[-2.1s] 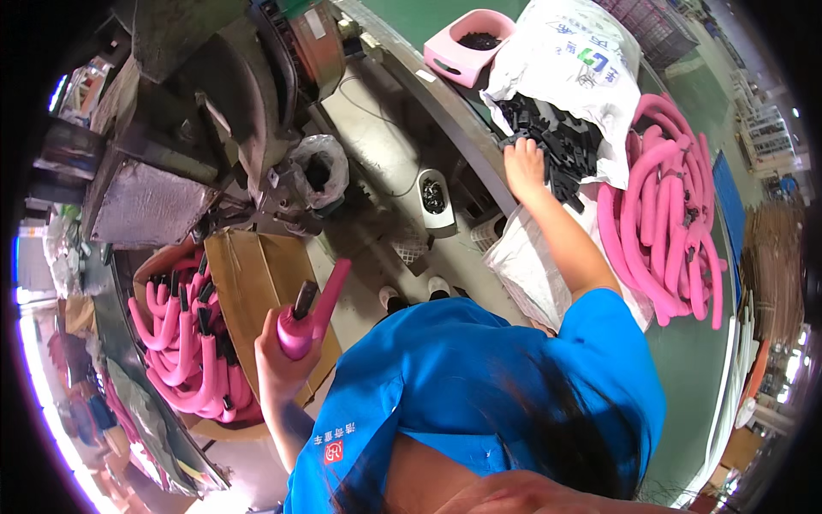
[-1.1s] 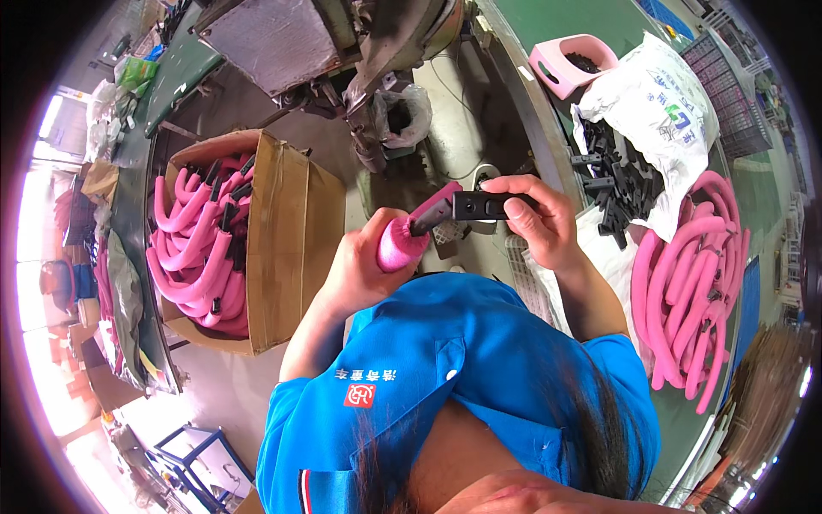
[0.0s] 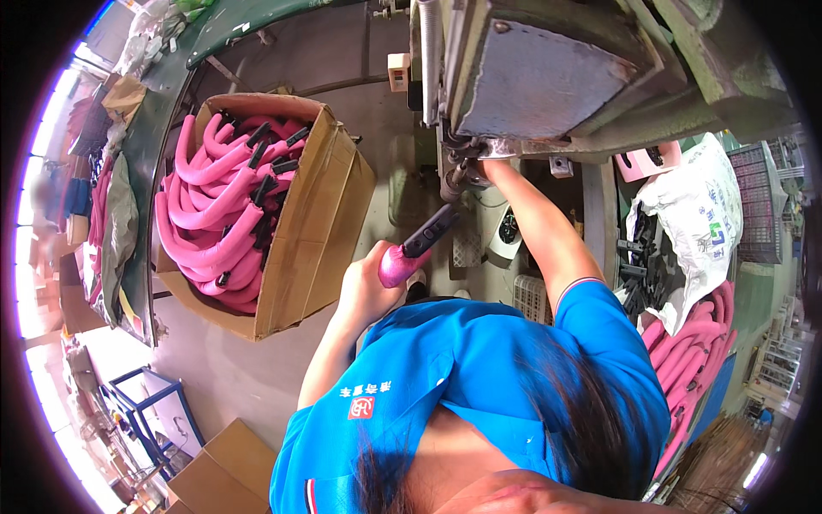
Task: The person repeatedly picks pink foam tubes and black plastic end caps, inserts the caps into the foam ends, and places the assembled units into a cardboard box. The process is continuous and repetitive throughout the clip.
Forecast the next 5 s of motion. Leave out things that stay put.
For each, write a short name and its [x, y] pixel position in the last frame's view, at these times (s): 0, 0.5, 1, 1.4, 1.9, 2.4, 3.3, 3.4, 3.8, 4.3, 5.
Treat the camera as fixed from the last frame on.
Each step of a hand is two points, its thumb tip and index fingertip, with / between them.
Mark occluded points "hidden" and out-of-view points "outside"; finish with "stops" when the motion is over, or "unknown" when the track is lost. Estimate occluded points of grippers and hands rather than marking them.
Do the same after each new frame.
curved pink foam tube: [397, 265] [405, 234] [429, 172] [386, 222] [381, 213] [367, 225] [447, 293] [405, 280] [485, 311] [558, 307] [541, 330]
black plastic end cap: [430, 231] [442, 201] [461, 159] [468, 160] [474, 163] [481, 169] [491, 299] [494, 326] [485, 271] [512, 243] [613, 273]
left hand: [407, 273]/[397, 257] [410, 243]/[404, 222] [427, 182]/[427, 157] [428, 193]/[434, 173] [427, 186]/[431, 165] [425, 202]/[432, 179] [447, 307]/[458, 283] [462, 328]/[475, 305] [476, 287]/[483, 262] [464, 244]/[446, 210] [579, 370]/[603, 316]
right hand: [476, 131]/[476, 131] [490, 133]/[486, 136] [479, 100]/[475, 99] [499, 109]/[495, 113] [521, 174]/[517, 181] [496, 156]/[493, 167] [540, 254]/[501, 259] [525, 291]/[495, 304] [584, 284]/[555, 268] [530, 332]/[531, 312] [490, 336]/[496, 307]

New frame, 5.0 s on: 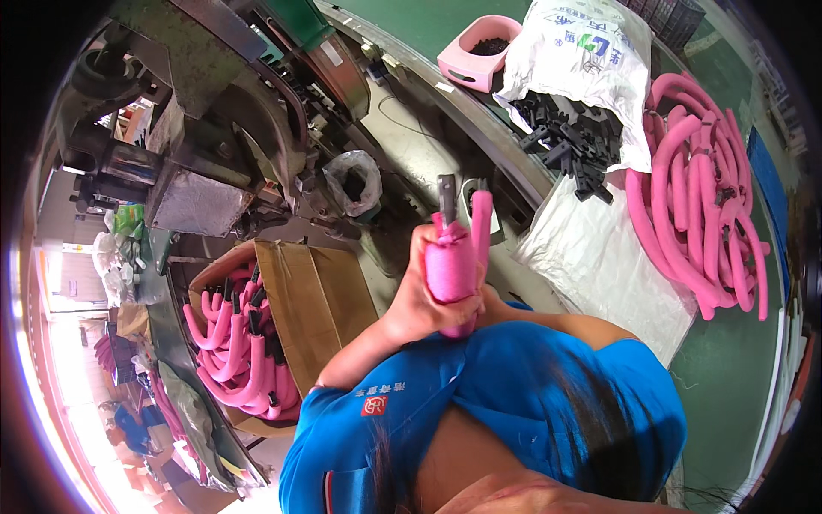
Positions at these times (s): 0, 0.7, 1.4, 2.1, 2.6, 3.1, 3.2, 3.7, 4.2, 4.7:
curved pink foam tube: [453, 285] [458, 279] [451, 279] [428, 309] [383, 300] [321, 271] [325, 273] [330, 275] [330, 276] [316, 296]
black plastic end cap: [482, 185] [487, 180] [452, 204] [420, 227] hidden hidden hidden hidden hidden hidden
black plastic end cap: hidden hidden hidden [470, 234] [388, 249] [323, 205] [326, 205] [347, 198] [349, 199] [334, 243]
left hand: [478, 299]/[451, 236] [473, 307]/[446, 219] [468, 298]/[456, 236] [457, 332]/[446, 285] [404, 313]/[397, 283] [336, 249]/[324, 230] [343, 252]/[333, 235] [346, 251]/[339, 238] [348, 254]/[342, 240] [331, 305]/[332, 279]
right hand: [440, 317]/[434, 290] [450, 289]/[458, 257] [594, 193]/[601, 183] [470, 206]/[471, 208] [375, 209]/[384, 226] [310, 173]/[319, 170] [314, 174]/[327, 176] [354, 186]/[365, 182] [355, 166]/[366, 144] [331, 193]/[331, 197]

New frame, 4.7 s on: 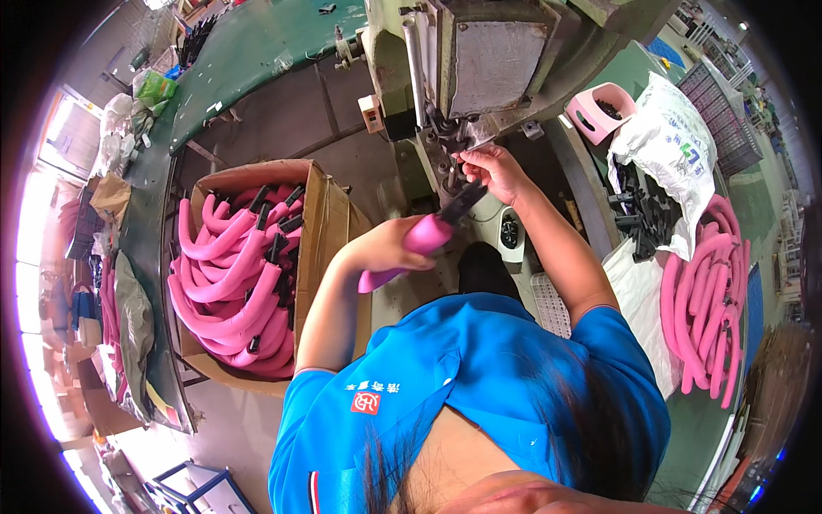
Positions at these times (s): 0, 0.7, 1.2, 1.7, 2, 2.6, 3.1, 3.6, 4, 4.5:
curved pink foam tube: [411, 248] [218, 278] hidden hidden hidden hidden hidden hidden hidden hidden
curved pink foam tube: [667, 308] [667, 308] [667, 318] [657, 313] [654, 309] [593, 285] [566, 273] [519, 273] [464, 262] [413, 213]
black plastic end cap: [462, 202] [236, 241] hidden hidden hidden hidden hidden hidden hidden hidden
black plastic end cap: hidden hidden hidden hidden hidden hidden [634, 253] [592, 241] [507, 223] [446, 166]
left hand: [432, 263]/[434, 237] [225, 289]/[210, 251] [519, 446]/[535, 443] [626, 431]/[641, 431] [645, 409]/[668, 404] [582, 263]/[583, 227] [556, 288]/[557, 260] [508, 293]/[508, 269] [463, 281]/[455, 260] [423, 218]/[409, 189]
right hand: [466, 154]/[460, 157] [495, 159]/[489, 161] [656, 282]/[670, 278] [647, 301]/[655, 298] [641, 302]/[655, 302] [625, 233]/[634, 237] [644, 240]/[641, 247] [603, 228]/[600, 236] [518, 192]/[514, 208] [462, 143]/[457, 129]

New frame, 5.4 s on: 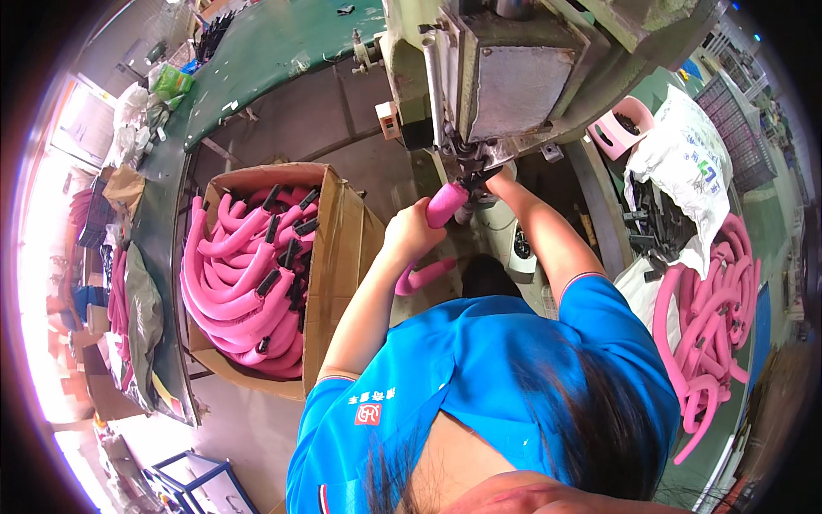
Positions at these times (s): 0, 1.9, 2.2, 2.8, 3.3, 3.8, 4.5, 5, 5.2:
curved pink foam tube: [417, 242] [475, 303] [503, 291] [583, 301] [584, 313] [600, 316] [617, 321] [611, 311] [611, 310]
black plastic end cap: [478, 179] [547, 331] [356, 204] [624, 251] [637, 258] [663, 242] [665, 253] [660, 238] [659, 242]
left hand: [439, 230]/[432, 209] [501, 328]/[498, 318] [423, 254]/[410, 234] [635, 271]/[627, 181] [619, 324]/[626, 276] [599, 335]/[612, 294] [606, 345]/[622, 270] [606, 337]/[606, 275] [603, 333]/[606, 273]
right hand: [469, 168]/[474, 167] [561, 285]/[530, 318] [608, 255]/[599, 246] [531, 342]/[532, 326] [535, 334]/[535, 317] [633, 322]/[630, 268] [616, 315]/[629, 295] [624, 318]/[636, 300] [613, 315]/[643, 284]

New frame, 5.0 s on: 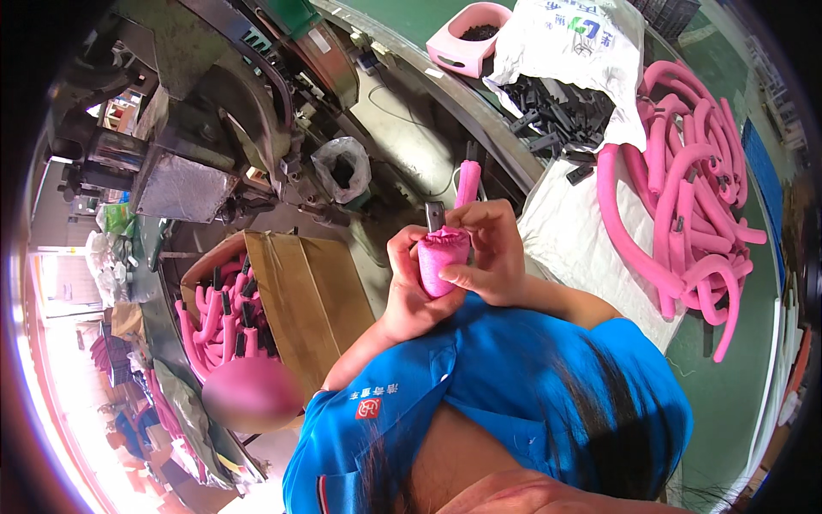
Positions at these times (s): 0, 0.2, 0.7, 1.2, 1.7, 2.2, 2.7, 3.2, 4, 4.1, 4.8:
curved pink foam tube: [441, 267] [438, 267] [447, 268] [430, 282] [391, 285] [372, 295] [387, 298] [364, 299] [376, 306] [379, 306] [395, 265]
black plastic end cap: [471, 150] [470, 155] [442, 167] [468, 215] [455, 215] [413, 231] [424, 235] [413, 230] [392, 222] [395, 222] [372, 193]
black plastic end cap: hidden hidden hidden hidden hidden [528, 120] [487, 147] [417, 209] [399, 237] [398, 236] [377, 176]
left hand: [466, 291]/[425, 229] [462, 289]/[420, 228] [469, 283]/[440, 224] [432, 302]/[420, 267] [403, 303]/[389, 281] [383, 311]/[364, 286] [396, 316]/[380, 287] [377, 318]/[360, 289] [384, 326]/[363, 295] [385, 328]/[368, 297] [426, 294]/[371, 198]
right hand: [447, 272]/[462, 243] [437, 274]/[449, 225] [440, 247]/[474, 245] [580, 177]/[581, 172] [547, 143]/[551, 139] [535, 135]/[528, 125] [480, 139]/[484, 140] [437, 208]/[426, 192] [415, 215]/[413, 211] [413, 214]/[411, 212] [332, 130]/[361, 153]

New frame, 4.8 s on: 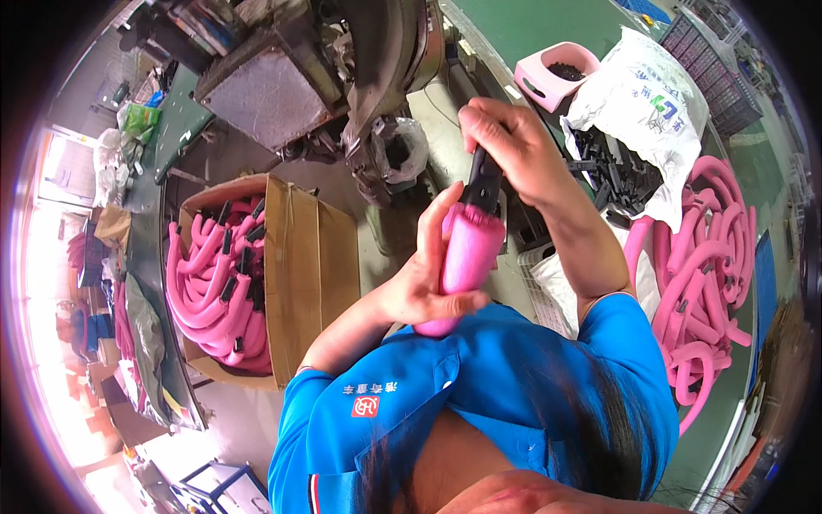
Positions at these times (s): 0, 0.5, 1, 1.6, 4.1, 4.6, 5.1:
curved pink foam tube: [465, 267] [463, 305] [463, 315] [473, 313] hidden [540, 263] [483, 291]
black plastic end cap: [452, 188] [447, 158] [460, 159] hidden hidden hidden hidden
black plastic end cap: [485, 177] [474, 225] [475, 254] [518, 227] [580, 170] [577, 139] [529, 142]
left hand: [485, 304]/[461, 194] [484, 331]/[459, 283] [480, 348]/[469, 279] [503, 261]/[490, 255] unknown
right hand: [464, 115]/[474, 148] [441, 177]/[465, 199] [454, 214]/[469, 232] [491, 173]/[510, 193] [586, 100]/[572, 136] [571, 175]/[536, 176] [499, 221]/[492, 216]

